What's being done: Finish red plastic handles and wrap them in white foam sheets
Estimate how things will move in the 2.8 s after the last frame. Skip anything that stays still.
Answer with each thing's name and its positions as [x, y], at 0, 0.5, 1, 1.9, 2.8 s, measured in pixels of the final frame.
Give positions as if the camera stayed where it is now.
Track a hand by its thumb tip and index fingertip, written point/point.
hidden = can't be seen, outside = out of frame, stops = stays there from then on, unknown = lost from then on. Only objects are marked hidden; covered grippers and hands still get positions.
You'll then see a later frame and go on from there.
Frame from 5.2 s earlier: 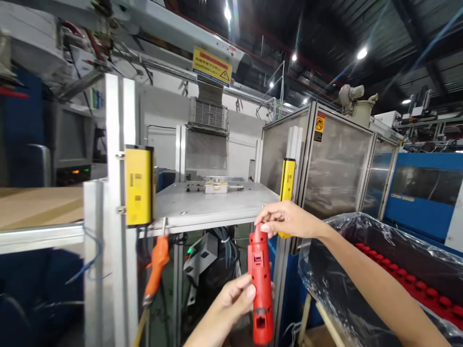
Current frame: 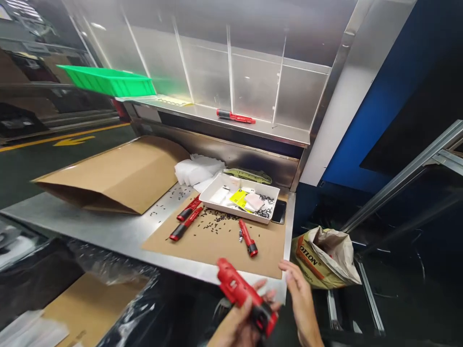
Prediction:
red plastic handle with black grip: [246, 296] [206, 238] [195, 213] [195, 201] [203, 209]
left hand: [241, 289]/[253, 277] [216, 237]/[227, 229] [206, 213]/[216, 209] [200, 203]/[208, 200] [200, 208]/[210, 206]
right hand: [286, 272]/[277, 271] [226, 242]/[224, 244] [211, 215]/[213, 219] [207, 206]/[207, 209] [235, 228]/[231, 228]

